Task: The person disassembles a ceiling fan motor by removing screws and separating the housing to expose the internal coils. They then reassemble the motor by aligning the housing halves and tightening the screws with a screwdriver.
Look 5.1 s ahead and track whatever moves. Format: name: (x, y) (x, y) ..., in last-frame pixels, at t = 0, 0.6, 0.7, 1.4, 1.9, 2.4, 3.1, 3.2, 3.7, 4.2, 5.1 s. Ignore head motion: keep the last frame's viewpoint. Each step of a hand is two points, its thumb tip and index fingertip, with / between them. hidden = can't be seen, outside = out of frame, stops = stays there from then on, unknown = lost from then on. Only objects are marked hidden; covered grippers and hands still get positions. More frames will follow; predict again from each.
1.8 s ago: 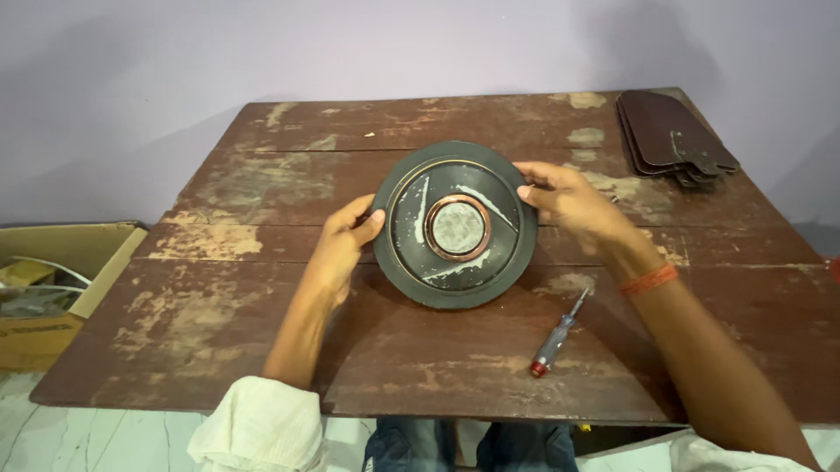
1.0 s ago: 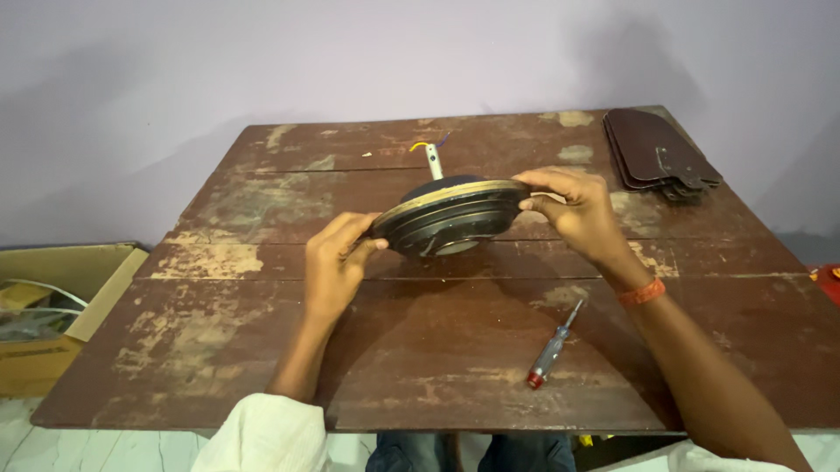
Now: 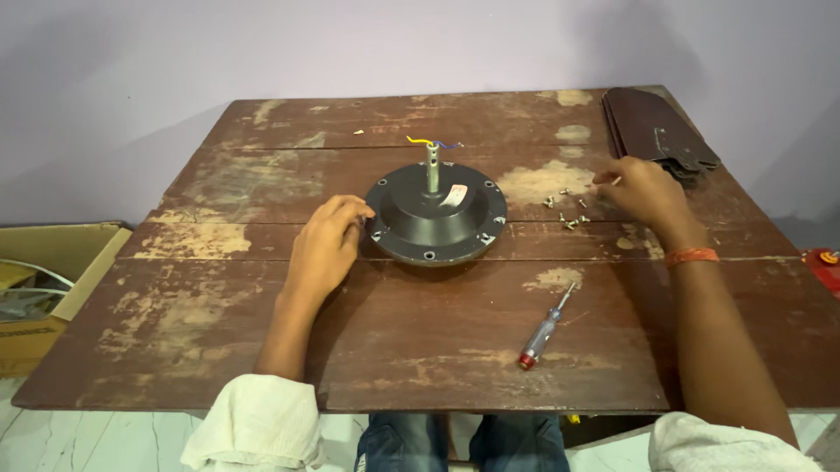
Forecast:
clear screwdriver with red cap: (545, 330) (545, 330) (545, 330) (545, 330) (545, 330) (545, 330) (545, 330) (545, 330) (543, 334) (496, 198) (485, 197)
small metal screw: hidden hidden hidden hidden hidden (566, 189) (483, 238) (480, 239) (472, 248) stops
left hand: (354, 226)/(367, 212) (369, 216)/(364, 204) (369, 217)/(364, 204) (377, 219)/(365, 220) (379, 218)/(366, 218) (379, 220)/(364, 227) (388, 221)/(369, 230) (387, 218)/(369, 227) (375, 216)/(359, 208) stops
right hand: (598, 188)/(600, 181) (644, 189)/(669, 167) (645, 190)/(667, 171) (666, 180)/(672, 165) (639, 175)/(650, 159) (576, 187)/(577, 184) (491, 241)/(486, 233) (487, 249)/(481, 237) (552, 356)/(502, 315) (507, 205)/(485, 150) (494, 202)/(481, 146)

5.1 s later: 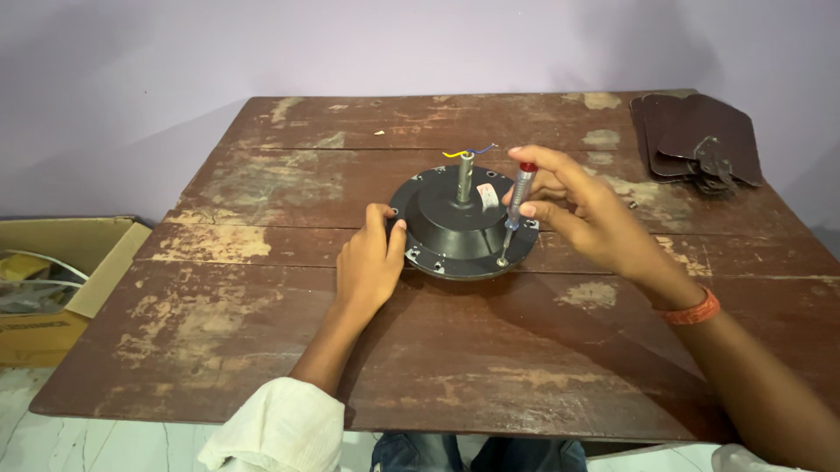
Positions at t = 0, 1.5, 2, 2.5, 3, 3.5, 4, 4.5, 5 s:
left hand: (399, 223)/(386, 213) (398, 224)/(368, 200) (398, 222)/(378, 206) stops
right hand: (525, 211)/(513, 153) (513, 152)/(513, 152) stops

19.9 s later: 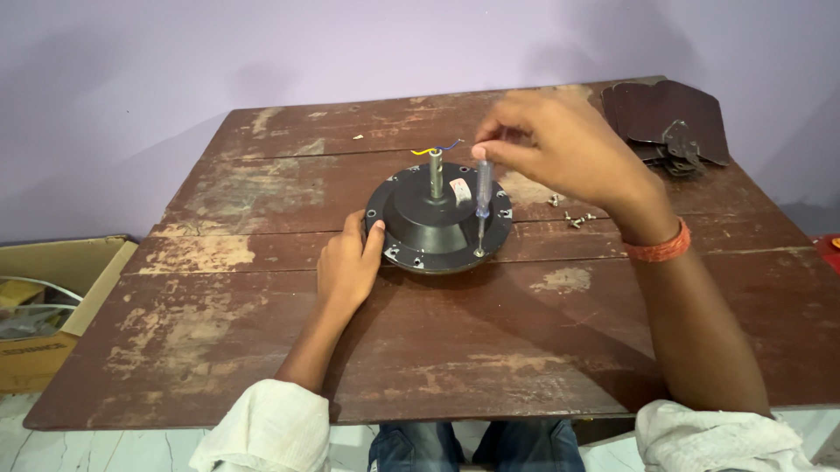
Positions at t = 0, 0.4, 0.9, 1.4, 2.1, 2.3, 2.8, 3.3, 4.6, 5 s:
right hand: (482, 151)/(490, 144) (482, 149)/(488, 143) (484, 147)/(484, 146) (488, 150)/(482, 135) (491, 149)/(495, 143) (495, 141)/(494, 140) (493, 140)/(493, 138) (492, 143)/(492, 139) (487, 146)/(489, 139) (471, 160)/(504, 153)

